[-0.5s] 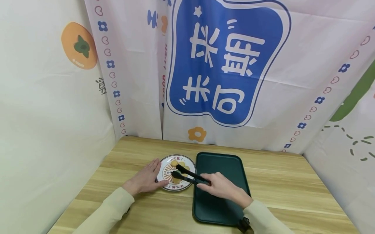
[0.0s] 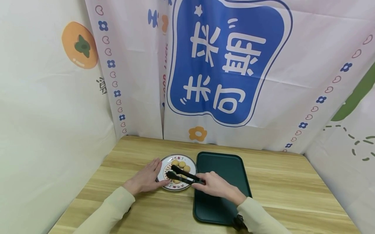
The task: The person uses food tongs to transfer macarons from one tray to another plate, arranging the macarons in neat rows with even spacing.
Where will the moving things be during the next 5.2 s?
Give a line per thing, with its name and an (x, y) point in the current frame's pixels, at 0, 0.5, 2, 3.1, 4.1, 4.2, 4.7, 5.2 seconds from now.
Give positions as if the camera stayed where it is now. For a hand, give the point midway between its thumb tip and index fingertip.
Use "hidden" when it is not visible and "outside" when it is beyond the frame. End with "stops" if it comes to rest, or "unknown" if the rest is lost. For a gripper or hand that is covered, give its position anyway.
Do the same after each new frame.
black food tongs: (187, 177) (185, 177) (186, 179) (202, 178) (219, 187) (220, 188) (227, 190) (235, 194)
right hand: (187, 183) (185, 182) (187, 181) (203, 183) (220, 193) (221, 194) (227, 195) (235, 199)

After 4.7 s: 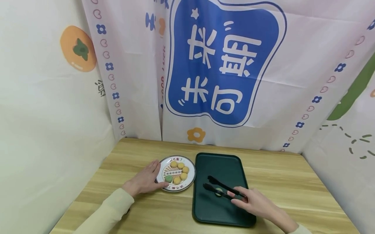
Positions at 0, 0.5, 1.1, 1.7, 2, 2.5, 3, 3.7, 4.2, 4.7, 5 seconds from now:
black food tongs: (226, 190) (234, 194) (234, 195) (235, 197) (234, 194) (226, 188) (215, 183) (200, 175) (194, 177) (187, 175) (183, 174)
green macaron: (219, 191) (219, 191) (219, 191) (219, 190) (218, 187) (210, 182) (199, 176) (186, 169) (179, 171) (171, 170) (168, 170)
right hand: (226, 195) (234, 199) (236, 201) (236, 202) (234, 200) (227, 195) (215, 188) (200, 183) (194, 183) (186, 181) (182, 179)

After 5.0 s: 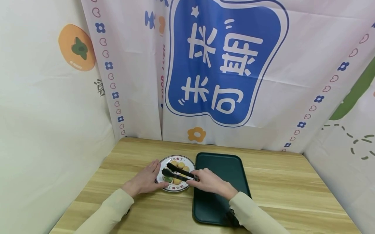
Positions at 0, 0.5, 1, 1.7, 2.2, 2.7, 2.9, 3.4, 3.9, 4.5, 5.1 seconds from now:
black food tongs: (183, 174) (181, 174) (181, 174) (180, 174) (184, 174) (192, 175) (196, 175) (204, 179) (212, 184) (226, 187) (237, 192)
right hand: (182, 179) (181, 181) (179, 177) (180, 176) (183, 177) (191, 179) (194, 181) (205, 185) (213, 189) (227, 193) (238, 198)

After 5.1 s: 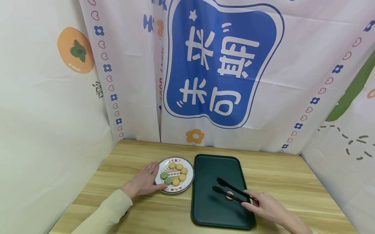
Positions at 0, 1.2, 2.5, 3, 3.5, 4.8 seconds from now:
black food tongs: (235, 193) (245, 200) (245, 201) (242, 197) (236, 193) (213, 179)
pink macaron: (230, 195) (230, 195) (231, 194) (228, 188) (223, 186) (199, 174)
right hand: (236, 199) (246, 206) (246, 209) (243, 202) (238, 198) (213, 183)

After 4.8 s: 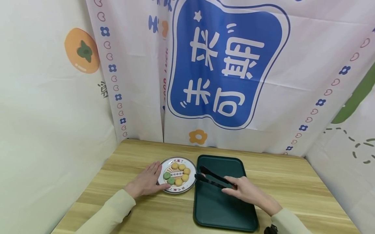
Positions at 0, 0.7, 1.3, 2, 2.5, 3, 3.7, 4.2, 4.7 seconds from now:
black food tongs: (216, 179) (200, 172) (192, 170) (185, 168) (182, 168) (182, 169) (185, 167) (193, 167) (205, 167)
pink macaron: (202, 174) (185, 167) (177, 166) (171, 164) (169, 164) (169, 165) (170, 170) stops
right hand: (216, 184) (200, 178) (191, 174) (185, 171) (183, 171) (182, 172) (184, 170) (192, 173) (204, 175)

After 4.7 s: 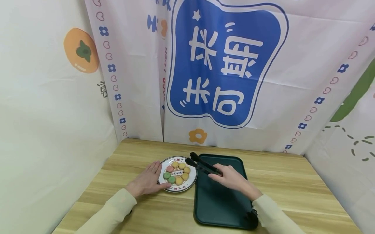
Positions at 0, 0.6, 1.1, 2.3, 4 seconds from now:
black food tongs: (205, 166) (224, 170) (240, 173) (274, 183) (283, 198)
right hand: (204, 174) (223, 176) (239, 179) (270, 187) (276, 197)

